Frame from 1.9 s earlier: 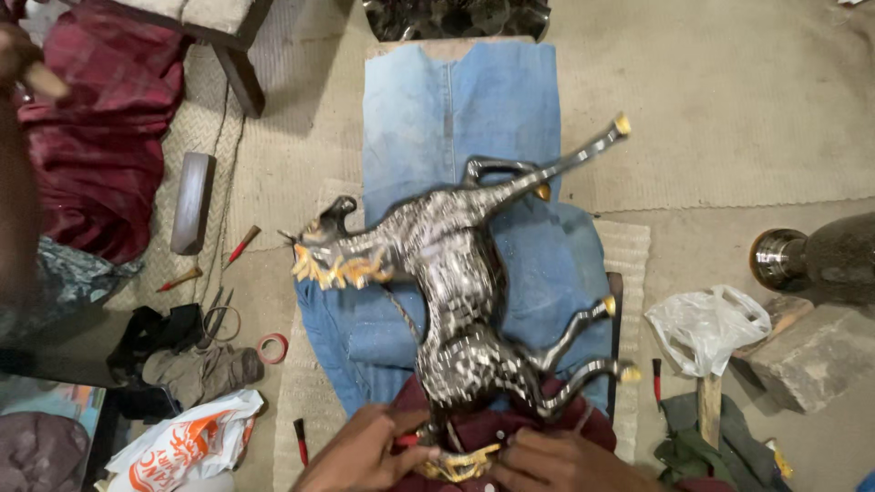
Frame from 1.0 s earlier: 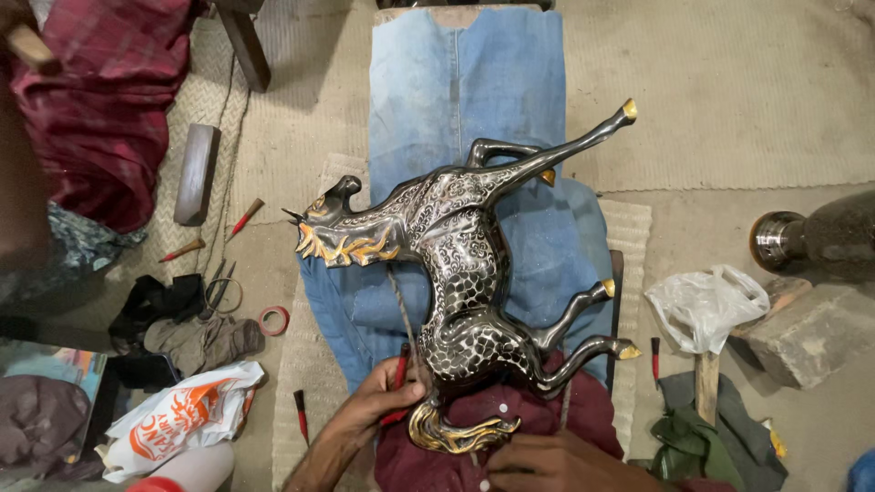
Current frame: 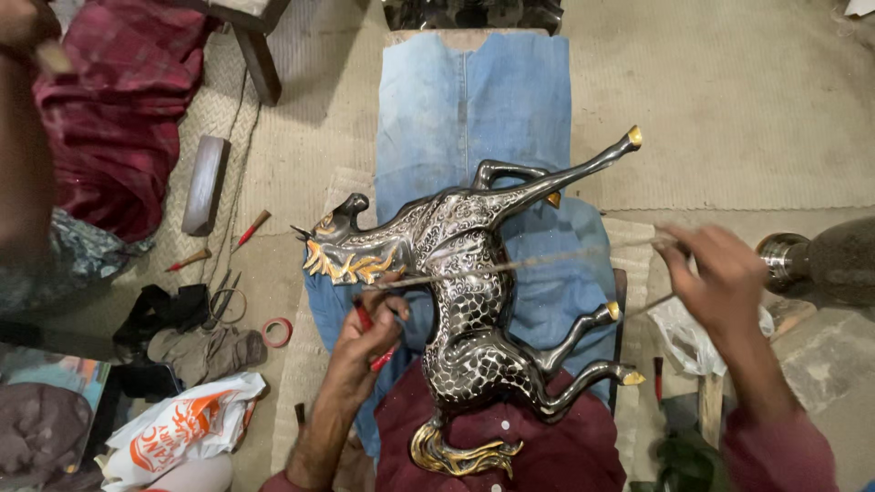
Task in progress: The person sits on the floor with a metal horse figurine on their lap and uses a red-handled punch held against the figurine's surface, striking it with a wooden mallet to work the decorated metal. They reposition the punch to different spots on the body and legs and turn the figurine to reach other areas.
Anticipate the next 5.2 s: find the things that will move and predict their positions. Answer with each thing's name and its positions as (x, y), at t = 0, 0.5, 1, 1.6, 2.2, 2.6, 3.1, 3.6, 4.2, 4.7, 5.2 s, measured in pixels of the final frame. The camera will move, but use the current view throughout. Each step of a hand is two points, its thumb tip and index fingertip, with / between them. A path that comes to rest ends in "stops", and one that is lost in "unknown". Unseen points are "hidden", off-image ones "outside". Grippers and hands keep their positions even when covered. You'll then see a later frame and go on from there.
red-handled punch: (372, 336) (334, 348) (388, 330) (466, 311) (479, 315) (477, 321) (479, 323) (482, 323) stops
dark wooden mallet: (618, 335) (618, 335) (625, 324) (633, 312) (767, 362) (759, 373) (579, 311) (622, 308) (587, 302) (592, 303) (589, 312)
left hand: (388, 312)/(395, 275) (362, 318)/(356, 349) (389, 342)/(397, 318) (472, 334)/(478, 298) (475, 345)/(491, 294) (471, 344)/(491, 299) (475, 347)/(488, 301) (480, 347)/(492, 300) (478, 346)/(489, 308) (481, 342)/(488, 303) (483, 344)/(498, 302)
right hand: (658, 239)/(660, 219) (668, 145)/(634, 138) (640, 250)/(643, 211) (616, 333)/(638, 300) (693, 378)/(715, 384) (697, 385)/(720, 360) (640, 361)/(633, 296) (657, 357)/(656, 298) (641, 356)/(625, 273) (652, 348)/(632, 275) (660, 343)/(648, 269)

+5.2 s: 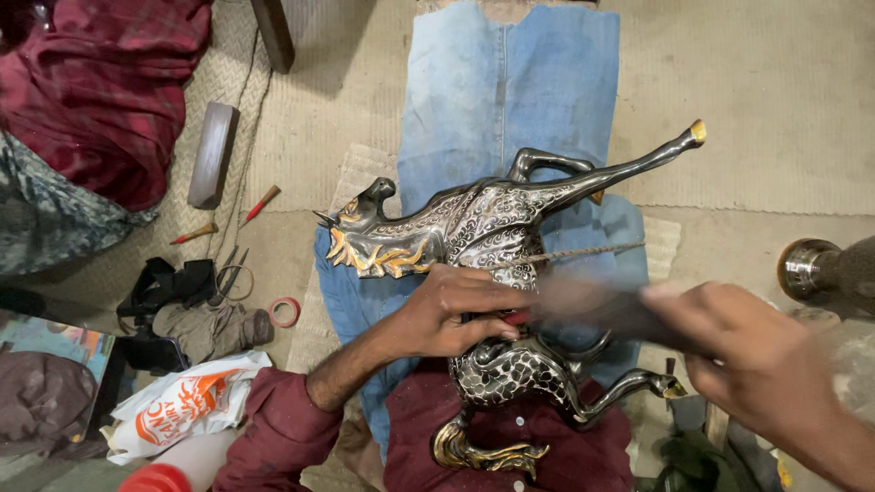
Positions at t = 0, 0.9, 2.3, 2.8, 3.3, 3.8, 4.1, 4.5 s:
red-handled punch: (518, 317) (365, 222) (519, 309) (519, 309) (519, 289) (519, 308) (526, 306) (526, 307)
dark wooden mallet: (622, 312) (750, 331) (813, 285) (627, 293) (633, 284) (609, 296) (648, 277) (668, 270)
left hand: (512, 341)/(531, 299) (383, 233)/(349, 183) (512, 333)/(536, 291) (510, 332)/(525, 294) (518, 321)/(531, 270) (520, 329)/(535, 289) (519, 329)/(532, 292) (518, 330)/(529, 296)
right hand: (694, 348)/(691, 271) (678, 307)/(762, 286) (705, 347)/(734, 338) (676, 351)/(675, 279) (681, 350)/(681, 272) (685, 345)/(670, 285) (683, 337)/(670, 266) (688, 336)/(678, 261)

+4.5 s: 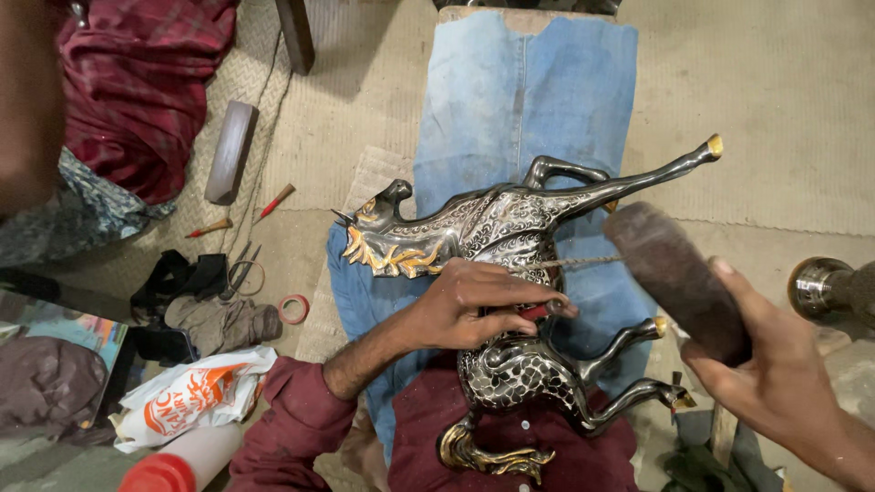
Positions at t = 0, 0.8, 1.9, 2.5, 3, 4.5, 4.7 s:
red-handled punch: (537, 312) (539, 312) (512, 271) (521, 294) (519, 295) (528, 293) (529, 294)
dark wooden mallet: (678, 280) (672, 292) (782, 325) (863, 257) (633, 278) (629, 276) (623, 278)
left hand: (528, 333)/(540, 301) (527, 331)/(546, 298) (515, 295)/(522, 250) (516, 318)/(539, 277) (517, 318)/(535, 278) (527, 317)/(545, 271) (526, 320)/(539, 272)
right hand: (696, 346)/(689, 272) (699, 346)/(707, 262) (664, 333)/(712, 307) (719, 338)/(760, 325) (676, 328)/(672, 251) (697, 323)/(672, 239) (696, 328)/(674, 240)

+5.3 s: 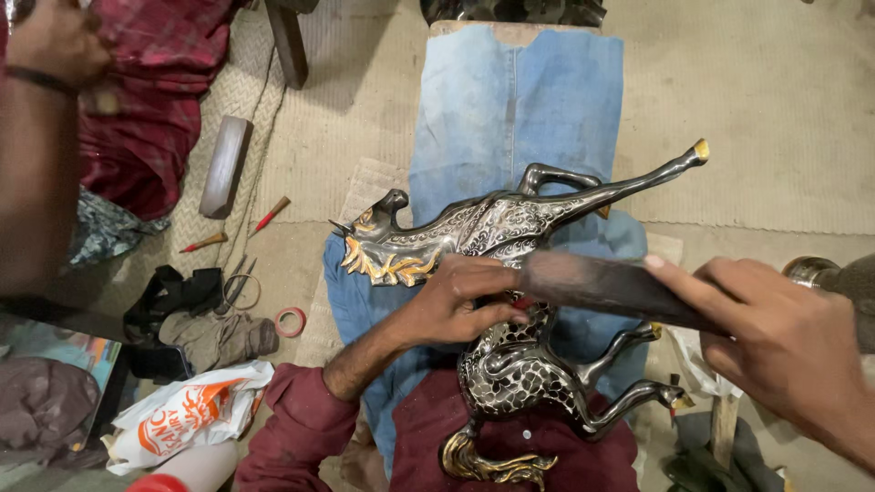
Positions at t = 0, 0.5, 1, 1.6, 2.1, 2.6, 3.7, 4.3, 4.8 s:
red-handled punch: (522, 302) (524, 282) (556, 308) (554, 315) (564, 313) (564, 315) (557, 305) (262, 50) (556, 266)
dark wooden mallet: (618, 290) (638, 281) (733, 332) (791, 341) (807, 406) (753, 322) (677, 332) (760, 362) (761, 395)
left hand: (524, 322)/(533, 288) (525, 305)/(541, 267) (534, 332)/(584, 296) (532, 336)/(582, 300) (537, 337)/(589, 298) (537, 336)/(585, 301) (534, 326)/(585, 301) (291, 69)/(258, 22) (550, 300)/(579, 248)
right hand: (702, 332)/(685, 246) (695, 340)/(684, 260) (700, 369)/(779, 333) (703, 368)/(720, 335) (712, 375)/(746, 384) (706, 377)/(732, 323) (699, 375)/(715, 322) (681, 368)/(781, 345) (649, 355)/(714, 341)

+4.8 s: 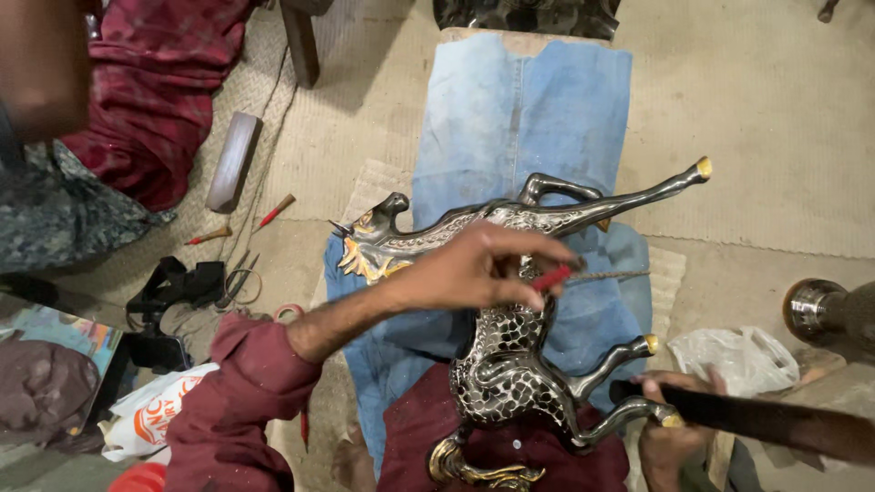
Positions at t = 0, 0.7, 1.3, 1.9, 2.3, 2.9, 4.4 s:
red-handled punch: (554, 277) (568, 336) (572, 330) (572, 339) (573, 338) (572, 341) (523, 269)
dark wooden mallet: (759, 418) (711, 464) (691, 389) (778, 461) (805, 415) (749, 405) (762, 379)
left hand: (546, 311)/(578, 260) (533, 349)/(599, 331) (546, 344)/(609, 321) (536, 352)/(606, 334) (539, 352)/(605, 332) (538, 353)/(601, 333) (529, 296)/(527, 242)
right hand: (646, 371)/(713, 360) (689, 427)/(698, 425) (701, 428)/(727, 397) (730, 422)/(779, 398) (716, 424)/(726, 382) (711, 406)/(724, 360) (656, 376)/(667, 385)

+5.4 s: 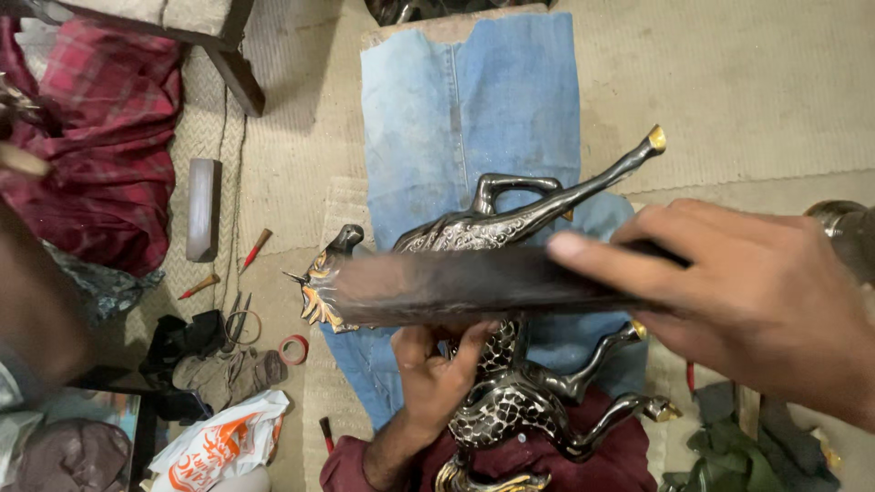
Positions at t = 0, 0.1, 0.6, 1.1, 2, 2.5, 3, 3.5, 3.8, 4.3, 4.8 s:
red-handled punch: (472, 312) (471, 316) (472, 313) (478, 316) (480, 308) (466, 306) (476, 300) (499, 299) (509, 308) (514, 315) (521, 310)
dark wooden mallet: (499, 283) (486, 246) (519, 253) (529, 274) (532, 254) (538, 248) (532, 241) (644, 245) (644, 263) (595, 286) (628, 270)
left hand: (486, 321)/(472, 305) (488, 321)/(462, 296) (492, 322)/(461, 297) (494, 320)/(468, 295) (496, 318)/(476, 306) (488, 316)/(446, 283) (493, 314)/(468, 283) (513, 319)/(501, 268) (516, 331)/(518, 282) (520, 334)/(522, 287) (522, 338)/(521, 296)
right hand: (639, 307)/(564, 245) (607, 309)/(578, 195) (643, 295)/(549, 225) (663, 281)/(548, 226) (665, 269)/(549, 215) (689, 246)/(568, 209) (699, 266)/(558, 207) (671, 310)/(692, 214) (690, 316)/(705, 243) (685, 328)/(650, 281) (680, 320)/(669, 244)

